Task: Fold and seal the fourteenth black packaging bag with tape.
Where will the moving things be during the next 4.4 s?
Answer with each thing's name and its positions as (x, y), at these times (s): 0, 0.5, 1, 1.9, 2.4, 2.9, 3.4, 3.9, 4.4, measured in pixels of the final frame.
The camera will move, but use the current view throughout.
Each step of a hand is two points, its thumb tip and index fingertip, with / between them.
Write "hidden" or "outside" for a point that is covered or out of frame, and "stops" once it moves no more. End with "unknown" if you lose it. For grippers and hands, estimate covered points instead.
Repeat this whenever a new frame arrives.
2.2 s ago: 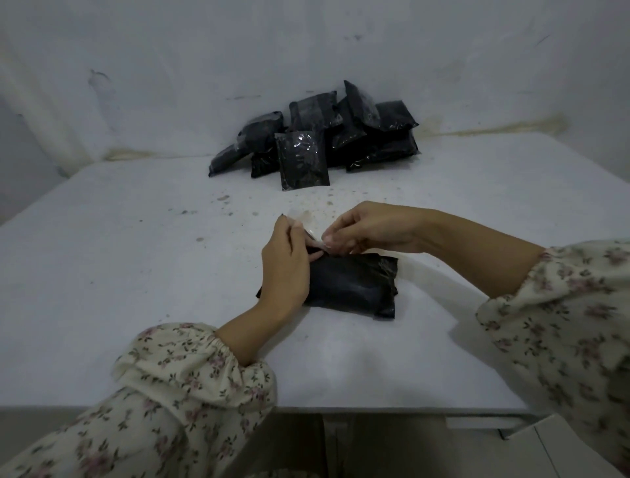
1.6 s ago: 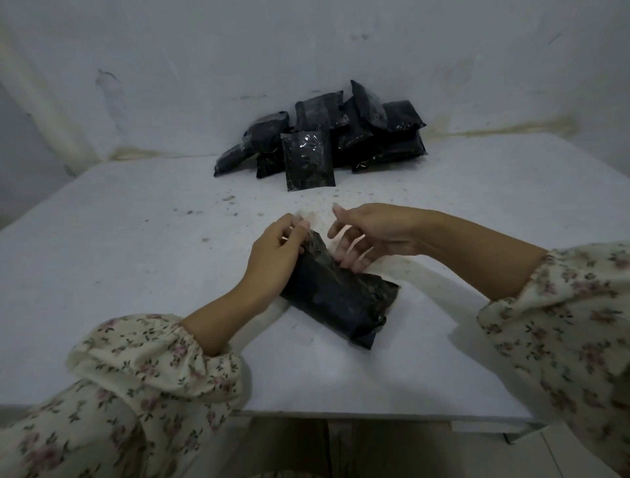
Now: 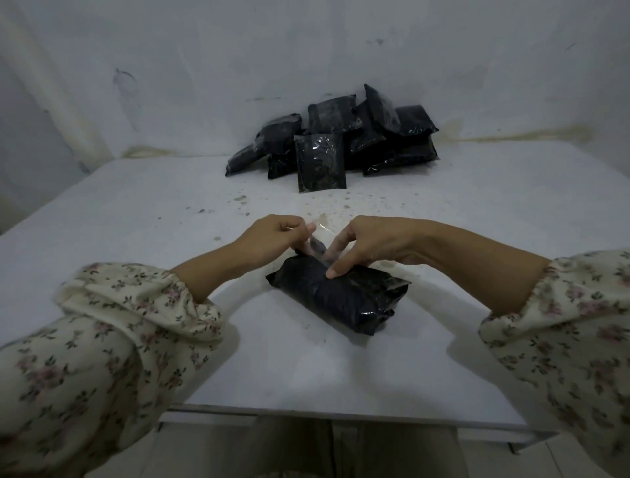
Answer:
black plastic package: (340, 293) (346, 288) (350, 297) (346, 299) (342, 294) (350, 285) (351, 292) (352, 297) (354, 298)
strip of clear tape: (320, 243) (330, 254) (323, 264) (326, 267) (355, 245) (373, 168) (346, 245) (328, 263) (329, 264)
left hand: (317, 223)/(312, 249) (310, 236)/(313, 251) (300, 248)/(303, 261) (327, 275)/(307, 223) (329, 272)/(335, 250) (331, 272)/(332, 264) (330, 306)/(325, 258) (309, 313)/(320, 264) (305, 327)/(309, 281)
right hand: (327, 276)/(323, 267) (341, 279)/(329, 259) (344, 292)/(331, 271) (322, 245)/(323, 251) (348, 210)/(352, 215) (352, 97)/(347, 102) (300, 231)/(305, 237) (280, 261)/(288, 265) (281, 265)/(295, 266)

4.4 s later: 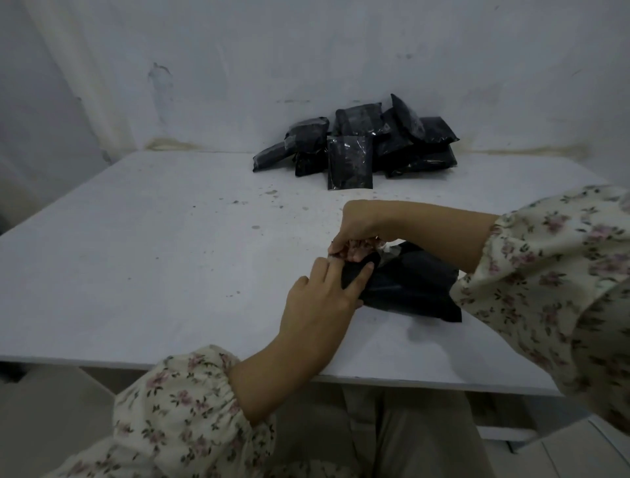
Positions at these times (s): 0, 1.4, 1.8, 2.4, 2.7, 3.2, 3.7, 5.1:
black plastic package: (399, 282) (408, 284) (409, 274) (412, 272) (417, 273) stops
strip of clear tape: (376, 250) (373, 250) (382, 240) (392, 231) (402, 239) (408, 242) stops
left hand: (350, 310)/(356, 266) (368, 287)/(381, 254) (374, 276)/(385, 246) (378, 293)/(377, 262) (402, 277)/(396, 252) (387, 272)/(388, 223) (387, 272)/(387, 245) (387, 274)/(386, 246)
right hand: (329, 251)/(345, 251) (379, 194)/(362, 194) (418, 196)/(417, 188) (400, 201)/(395, 217) (409, 233)/(408, 236) (440, 221)/(427, 218) (441, 217)/(442, 220) (434, 208)/(431, 215)

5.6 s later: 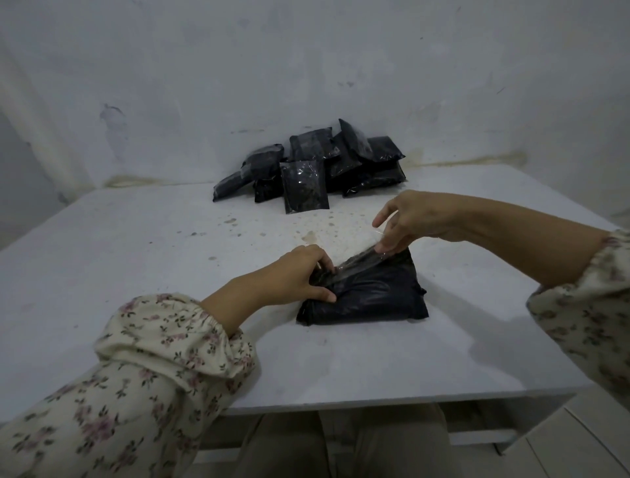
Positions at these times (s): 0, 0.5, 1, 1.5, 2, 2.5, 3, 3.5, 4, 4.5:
strip of clear tape: (356, 264) (356, 263) (353, 263) (359, 262) (364, 259) (363, 267) (363, 270) (366, 274) stops
left hand: (338, 295)/(333, 268) (340, 280)/(333, 270) (338, 283)/(332, 273) (339, 282)/(331, 271) (341, 282)/(330, 271) (342, 283)/(332, 271) (342, 282)/(334, 261) (338, 280)/(353, 251) (337, 278)/(350, 251) (345, 283)/(347, 257)
right hand: (379, 252)/(370, 229) (373, 243)/(370, 232) (366, 253)/(370, 229) (371, 212)/(373, 228) (372, 233)/(377, 238) (380, 239)/(384, 255) (395, 257)/(396, 261) (412, 283)/(404, 282) (396, 287)/(404, 271) (412, 274)/(390, 265)

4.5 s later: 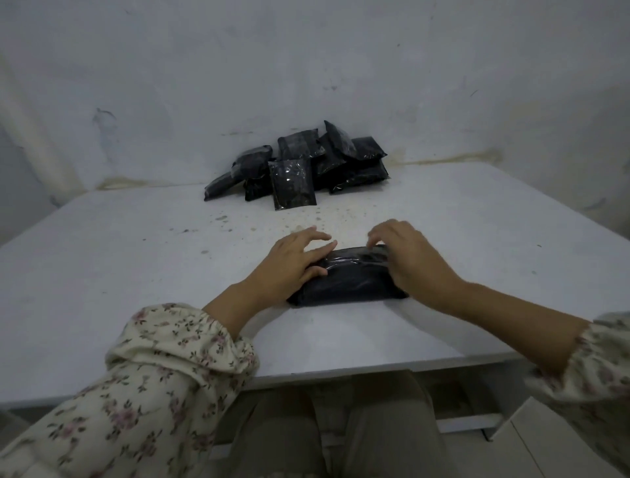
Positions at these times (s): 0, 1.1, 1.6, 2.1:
black plastic package: (349, 276) (321, 153) hidden hidden
strip of clear tape: (352, 259) (331, 141) hidden hidden
left hand: (330, 267)/(332, 246) (277, 191)/(267, 177) (289, 225)/(281, 212) (275, 198)/(269, 181)
right hand: (391, 257)/(371, 250) (336, 164)/(335, 163) unknown

